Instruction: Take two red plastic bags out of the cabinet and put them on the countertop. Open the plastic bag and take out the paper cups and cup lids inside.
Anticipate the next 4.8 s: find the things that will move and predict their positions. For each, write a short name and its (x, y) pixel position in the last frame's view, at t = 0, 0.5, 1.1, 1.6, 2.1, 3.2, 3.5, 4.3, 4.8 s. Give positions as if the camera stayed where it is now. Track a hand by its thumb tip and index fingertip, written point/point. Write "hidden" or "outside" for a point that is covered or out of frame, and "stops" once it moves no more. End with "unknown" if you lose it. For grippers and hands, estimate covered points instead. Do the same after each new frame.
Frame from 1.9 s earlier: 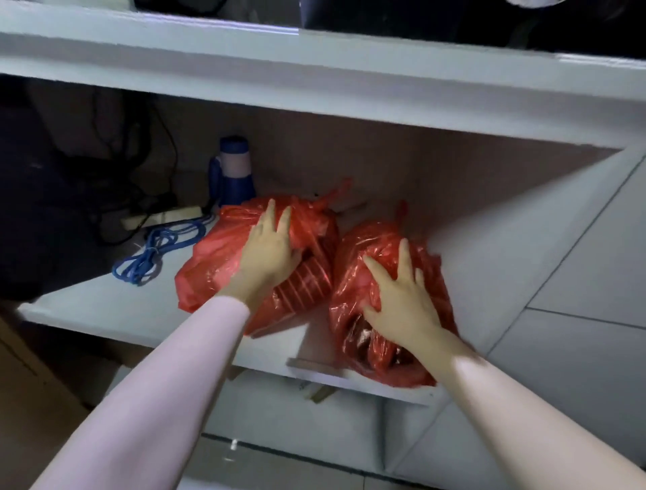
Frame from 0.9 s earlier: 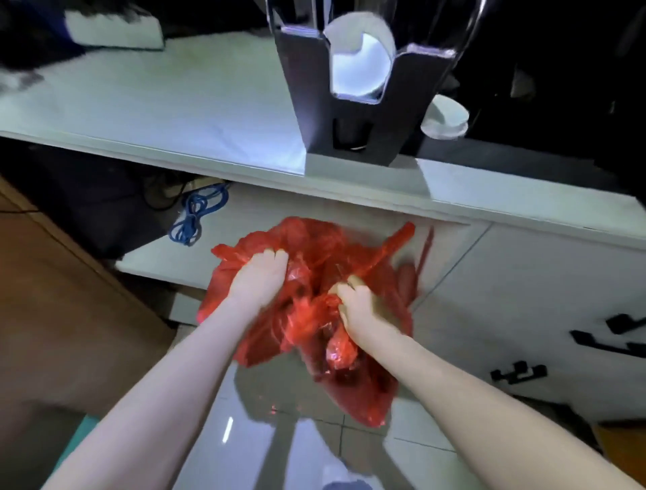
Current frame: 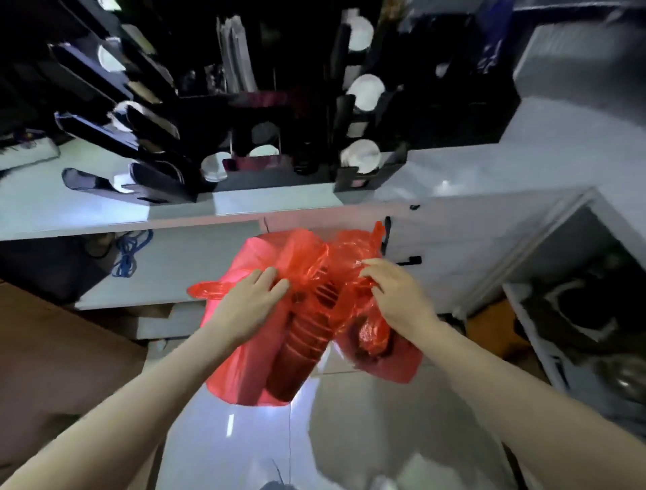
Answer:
larger red plastic bag of paper cups: (268, 323) (480, 307) (633, 187) outside (638, 166) (611, 127) stops
smaller red plastic bag of lids: (371, 313) outside outside outside outside outside outside outside outside
left hand: (271, 295)/(281, 285) (520, 227)/(537, 219) outside outside outside outside outside outside outside
right hand: (378, 287)/(362, 276) outside outside outside outside outside outside outside outside

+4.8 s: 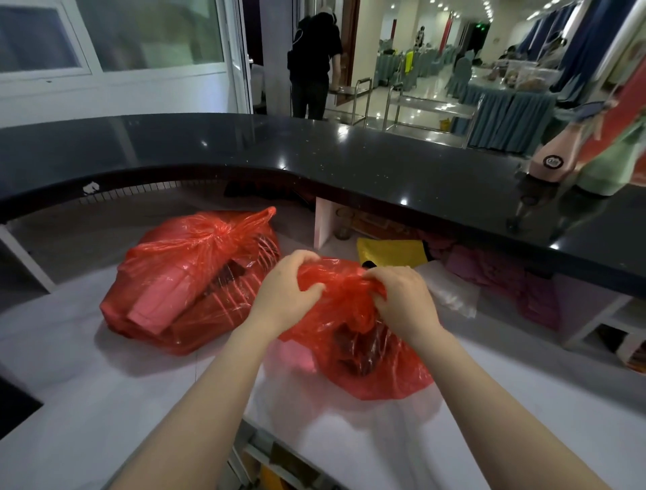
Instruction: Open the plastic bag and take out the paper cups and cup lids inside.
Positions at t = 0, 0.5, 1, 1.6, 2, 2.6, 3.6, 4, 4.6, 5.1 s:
smaller red plastic bag of lids: (358, 333) (355, 328) (340, 334) (341, 329) (342, 324) (351, 327) (375, 326) (377, 329) (384, 330) (393, 311)
left hand: (322, 285)/(320, 259) (266, 266)/(261, 258) (269, 279)/(281, 247) (280, 311)/(280, 250) (330, 323)/(346, 318) (310, 314)/(319, 251) (343, 273)/(346, 274) (357, 330)/(344, 269) (355, 338)/(354, 269) (350, 313)/(332, 257)
right hand: (374, 291)/(362, 275) (421, 277)/(407, 255) (390, 328)/(374, 321) (435, 331)/(424, 310) (381, 343)/(389, 304) (389, 353)/(400, 289) (427, 325)/(434, 281) (423, 350)/(448, 290) (436, 356)/(438, 288) (377, 298)/(371, 263)

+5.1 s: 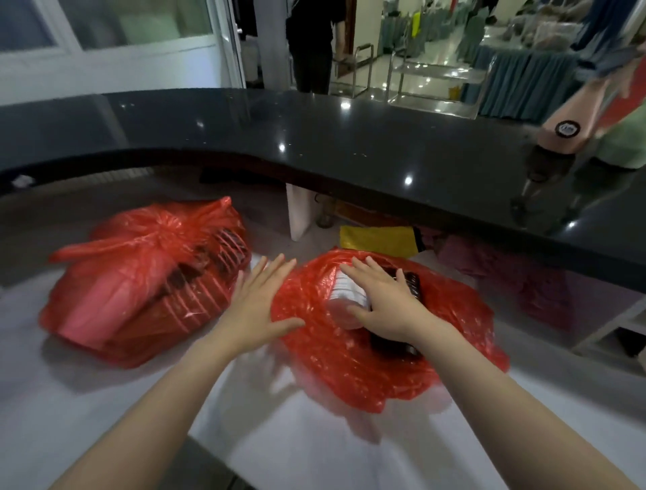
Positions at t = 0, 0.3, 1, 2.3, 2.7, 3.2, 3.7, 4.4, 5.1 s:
larger red plastic bag of paper cups: (146, 278) (146, 278) (162, 277) (163, 273) (177, 280) (167, 281) (173, 277) (190, 284) (178, 280)
left hand: (311, 321)/(293, 255) (177, 282)/(171, 240) (130, 277)/(121, 231) (89, 253)/(121, 236) (69, 302)/(46, 323) (51, 337)/(40, 338) (93, 304)/(87, 283) (87, 248)/(96, 247) (52, 270)/(52, 250)
right hand: (345, 301)/(340, 259) (255, 275)/(239, 254) (170, 237)/(156, 225) (174, 254)/(178, 250) (242, 258)/(253, 259) (234, 271)/(229, 265) (206, 259)/(200, 235) (210, 224)/(209, 206) (209, 221)/(218, 205)

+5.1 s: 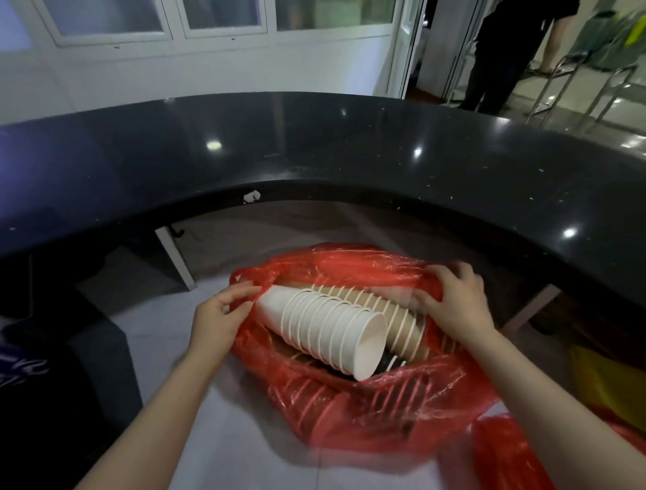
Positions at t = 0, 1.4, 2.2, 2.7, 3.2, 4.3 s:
left hand: (253, 304)/(262, 286) (356, 437)/(347, 348) outside outside outside outside
right hand: (415, 291)/(427, 270) (472, 452)/(470, 412) outside outside outside outside

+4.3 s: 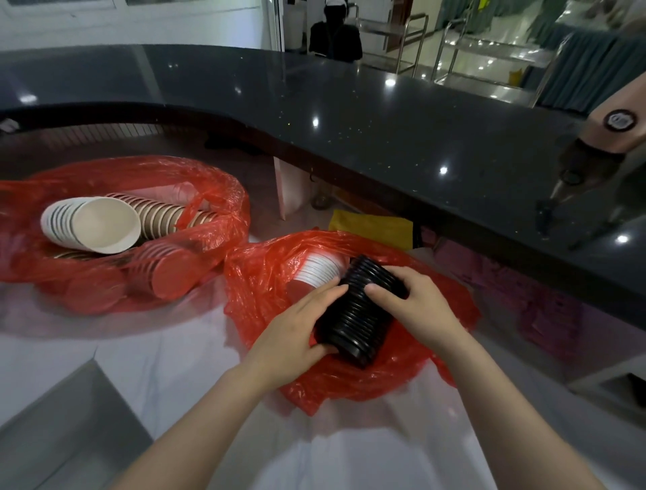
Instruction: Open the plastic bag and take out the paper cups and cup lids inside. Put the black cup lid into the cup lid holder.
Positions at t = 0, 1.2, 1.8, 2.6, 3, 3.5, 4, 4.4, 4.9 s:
stack of black cup lids: (360, 309) (165, 311) outside outside outside outside outside outside outside
left hand: (337, 343)/(351, 282) (99, 332)/(113, 312) outside outside outside outside outside outside outside
right hand: (363, 286)/(366, 272) (186, 323)/(197, 281) outside outside outside outside outside outside outside

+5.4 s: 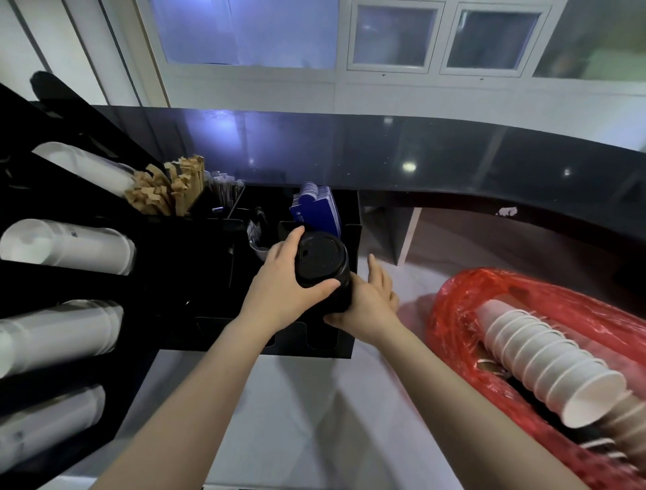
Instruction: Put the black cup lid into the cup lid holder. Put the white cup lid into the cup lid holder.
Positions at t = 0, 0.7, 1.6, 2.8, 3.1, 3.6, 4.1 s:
stack of black cup lids: (323, 271) (330, 280) (326, 293) stops
left hand: (335, 280)/(301, 222) (342, 303)/(313, 245) (318, 310)/(316, 261) outside outside outside outside
right hand: (326, 315)/(338, 273) (336, 313)/(347, 269) (368, 316)/(357, 283) outside outside outside outside

